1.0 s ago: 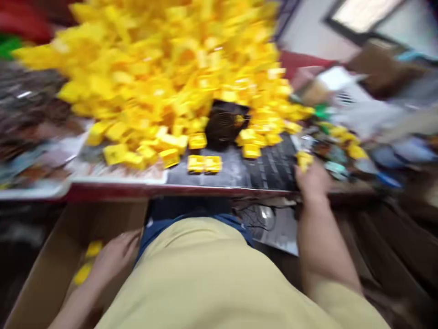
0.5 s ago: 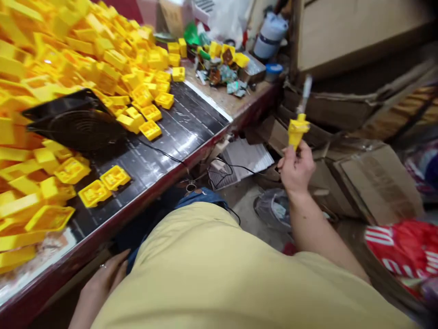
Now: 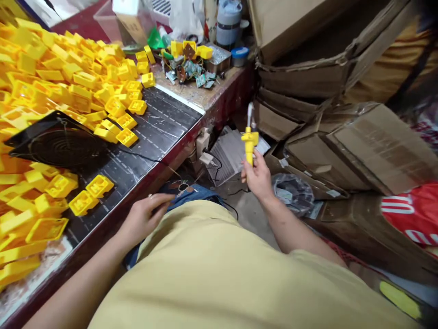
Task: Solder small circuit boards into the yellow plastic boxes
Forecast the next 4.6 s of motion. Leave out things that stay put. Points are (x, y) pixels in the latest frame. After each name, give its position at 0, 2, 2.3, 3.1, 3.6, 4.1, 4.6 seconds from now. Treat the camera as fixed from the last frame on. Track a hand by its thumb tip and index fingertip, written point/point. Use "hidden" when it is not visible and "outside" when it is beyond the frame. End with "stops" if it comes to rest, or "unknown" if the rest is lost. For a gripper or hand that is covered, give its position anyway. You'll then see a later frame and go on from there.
yellow soldering gun: (250, 143) (102, 161) (96, 172) (96, 198) (94, 188) (87, 188) (86, 187)
yellow plastic box: (83, 203) (90, 207) (96, 208) (103, 209) (107, 208) (103, 210) (101, 211)
yellow plastic box: (100, 186) (100, 186) (108, 187) (110, 193) (112, 197) (106, 198) (102, 199)
left hand: (172, 205)/(176, 200) (83, 220)/(90, 207) (96, 216)/(78, 202) (67, 239)/(53, 221) outside outside outside
right hand: (239, 161)/(241, 152) (104, 188)/(93, 175) (107, 197)/(90, 192) (108, 213)/(87, 216) (112, 207)/(85, 209) (103, 208)/(79, 206) (96, 206)/(79, 205)

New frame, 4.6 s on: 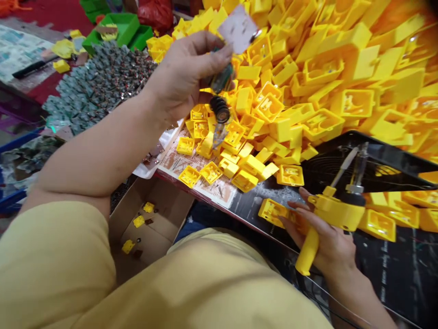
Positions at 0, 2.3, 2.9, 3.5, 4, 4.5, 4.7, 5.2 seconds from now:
yellow soldering gun: (325, 218) (337, 221) (427, 259) (371, 258) (340, 235) (411, 319) (361, 304) (344, 294)
yellow plastic box: (272, 212) (295, 224) (295, 224) (295, 224) (295, 224) (295, 224) (286, 223) (285, 222)
yellow plastic box: (296, 220) (314, 232) (323, 238) stops
bunch of small circuit boards: (229, 55) (246, 136) stops
small circuit board: hidden hidden (296, 228) (262, 246) hidden hidden hidden hidden
right hand: (283, 214)/(291, 207) (294, 232)/(317, 219) (330, 248)/(376, 255) (297, 263)/(332, 251) (287, 249)/(304, 233) (402, 320)/outside (346, 306)/(377, 308) (335, 300)/(355, 309)

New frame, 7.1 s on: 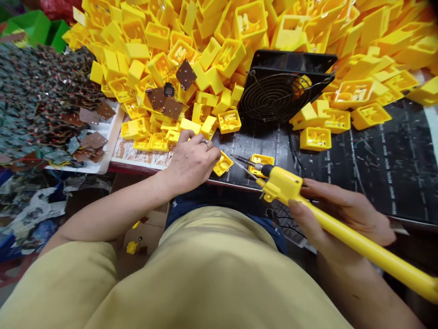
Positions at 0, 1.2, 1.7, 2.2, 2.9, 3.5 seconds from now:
yellow soldering gun: (291, 194) (276, 188) (313, 178) (354, 167) (266, 152) (266, 150)
yellow plastic box: (261, 164) (261, 164) (261, 164) (261, 164) (243, 167) (243, 162)
yellow plastic box: hidden hidden hidden hidden (204, 152) (221, 156)
left hand: (214, 155)/(211, 159) (215, 151)/(212, 156) (214, 150)/(207, 156) (225, 168)/(239, 145) (206, 149)/(212, 149) (216, 154)/(221, 142)
right hand: (287, 200)/(312, 181) (266, 194)/(270, 197) unknown

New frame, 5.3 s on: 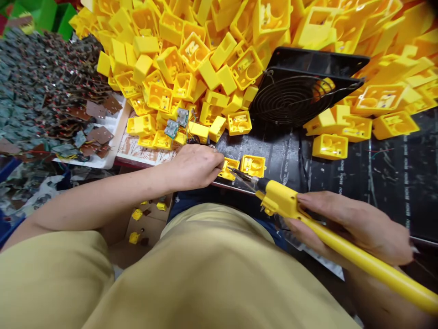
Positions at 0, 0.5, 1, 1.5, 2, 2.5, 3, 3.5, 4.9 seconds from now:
yellow soldering gun: hidden (272, 202) (294, 201) (305, 197) (286, 168) (243, 160) (266, 160) (270, 160) (289, 201)
yellow plastic box: (229, 169) (228, 169) (227, 169) (225, 169) (225, 169) (223, 168) (240, 170) (244, 169) (230, 168)
small circuit board: hidden hidden hidden (212, 159) (209, 162) (205, 165) (214, 162) (219, 160) hidden
left hand: (216, 167)/(214, 168) (214, 167)/(210, 165) (213, 166)/(209, 168) (211, 152)/(207, 156) (200, 165)/(200, 168) (199, 174)/(203, 171) (182, 150)/(191, 146) (205, 163)/(210, 158) (227, 153)/(220, 157)

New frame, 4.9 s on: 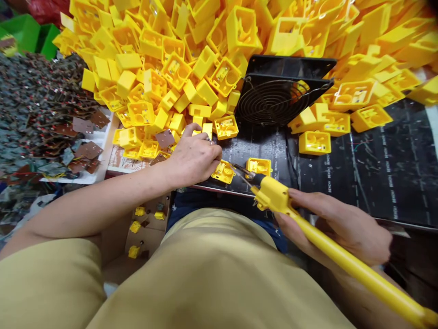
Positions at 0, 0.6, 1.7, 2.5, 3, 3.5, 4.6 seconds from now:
yellow soldering gun: (279, 201) (263, 203) (337, 172) (233, 163) (249, 184) (268, 210) hidden
yellow plastic box: (259, 167) (259, 167) (259, 167) (217, 177) (221, 177) stops
yellow plastic box: (223, 172) (225, 171) (229, 171) (223, 149) stops
left hand: (218, 158)/(211, 162) (218, 157)/(212, 163) (222, 169)/(225, 164) (189, 179)/(189, 181) (206, 170)/(205, 171) (210, 169)/(205, 171) (208, 156)/(203, 152)
right hand: (278, 210)/(282, 190) (262, 215)/(270, 214) (282, 193)/(293, 175) (216, 191)/(220, 177) unknown

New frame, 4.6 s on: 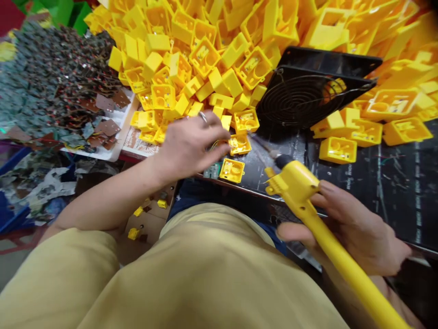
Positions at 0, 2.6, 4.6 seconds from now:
left hand: (226, 145)/(220, 141) (226, 163)/(221, 168) (230, 165)/(221, 167)

